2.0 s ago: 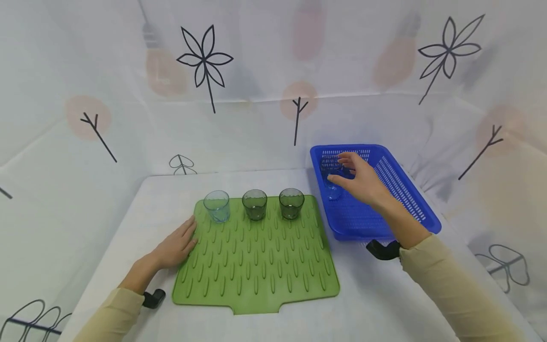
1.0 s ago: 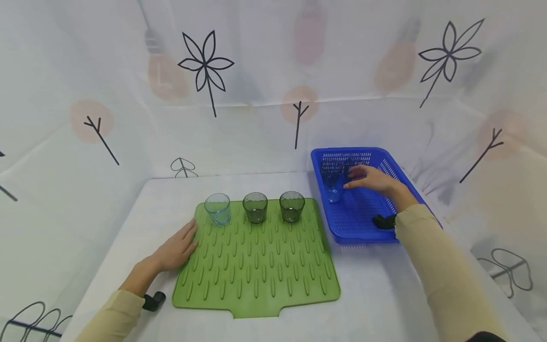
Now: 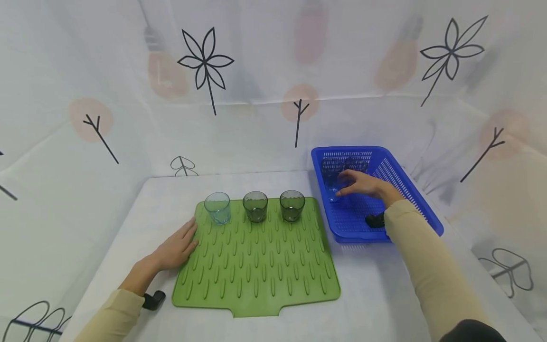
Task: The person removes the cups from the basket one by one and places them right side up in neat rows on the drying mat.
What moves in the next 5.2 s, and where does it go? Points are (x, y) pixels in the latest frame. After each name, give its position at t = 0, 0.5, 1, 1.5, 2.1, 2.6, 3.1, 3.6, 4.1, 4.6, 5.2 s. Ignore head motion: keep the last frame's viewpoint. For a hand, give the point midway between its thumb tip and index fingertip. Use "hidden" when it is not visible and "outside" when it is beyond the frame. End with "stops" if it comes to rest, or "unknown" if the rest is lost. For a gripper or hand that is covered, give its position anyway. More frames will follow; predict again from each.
light blue glass cup: (335, 190) (335, 190) (335, 185) (336, 182) (338, 176) (332, 171) (323, 180) (314, 187) (303, 194) (291, 202) (277, 210)
right hand: (346, 186) (344, 185) (346, 183) (347, 179) (350, 174) (344, 173) (332, 181) (322, 190) (310, 196) (297, 204) (284, 213)

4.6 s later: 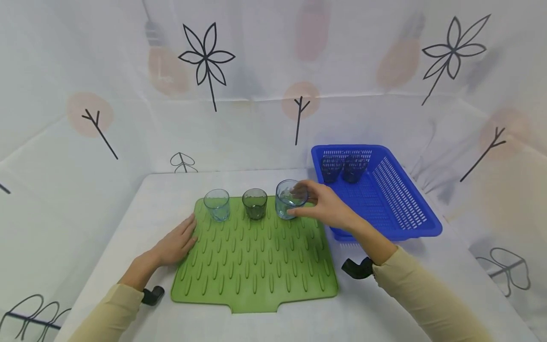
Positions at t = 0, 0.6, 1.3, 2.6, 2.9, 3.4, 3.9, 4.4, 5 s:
light blue glass cup: (291, 199) (277, 207) (257, 222) (212, 242) stops
right hand: (297, 201) (284, 211) (264, 225) (219, 244) (215, 243) (214, 242) (222, 239) (247, 232) (284, 209)

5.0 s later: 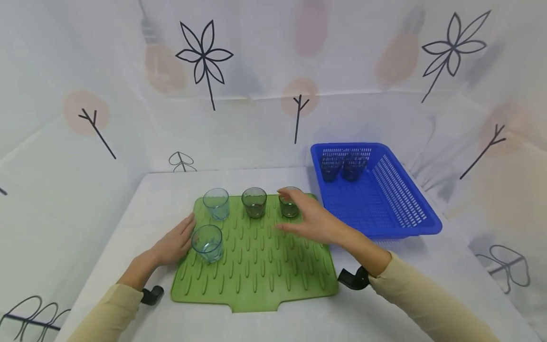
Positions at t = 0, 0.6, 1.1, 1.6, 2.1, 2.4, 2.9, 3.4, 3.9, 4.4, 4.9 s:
right hand: (284, 208) (335, 174) (367, 153) (377, 156) (374, 165) (370, 166) (368, 165) (368, 165) (371, 161) (370, 158) (367, 157)

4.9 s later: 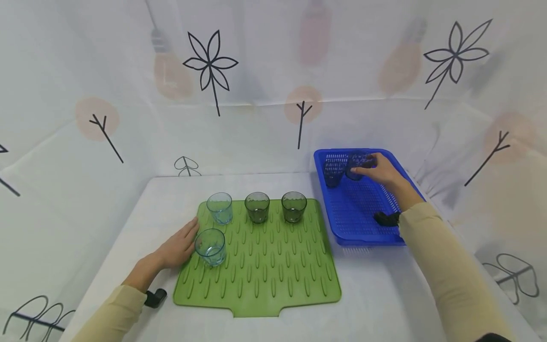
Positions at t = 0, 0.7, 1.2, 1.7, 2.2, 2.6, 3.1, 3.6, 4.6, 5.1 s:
dark gray glass cup: (358, 167) (355, 163) (352, 168) (339, 177) (329, 184) (320, 192) (306, 202) (279, 226) (256, 243) (257, 244)
right hand: (370, 162) (367, 160) (363, 164) (350, 175) (338, 184) (328, 192) (312, 202) (285, 226) (263, 243) (264, 244)

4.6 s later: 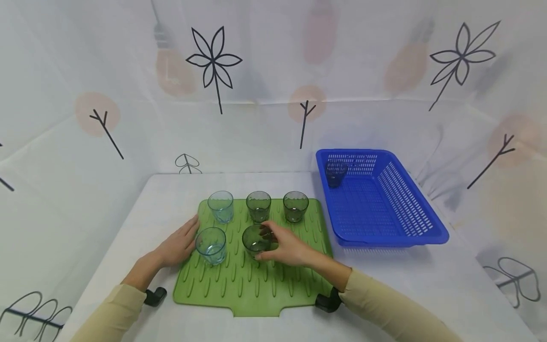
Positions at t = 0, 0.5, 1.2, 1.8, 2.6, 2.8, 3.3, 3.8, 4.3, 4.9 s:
right hand: (264, 243) (265, 243) (295, 238) (344, 186) (365, 163) (365, 163) (358, 169) unknown

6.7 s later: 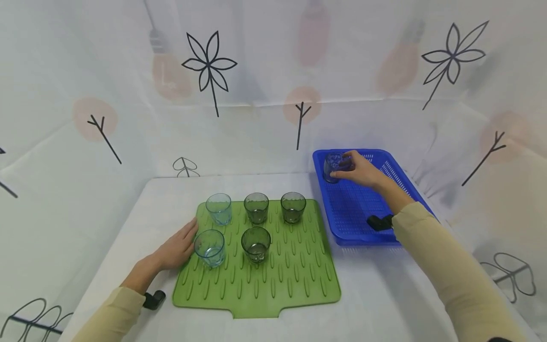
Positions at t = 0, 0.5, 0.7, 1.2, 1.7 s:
dark gray glass cup: (336, 168) (336, 169) (334, 171) (323, 190) (304, 218)
right hand: (345, 164) (347, 166) (346, 169) (333, 189) (311, 216)

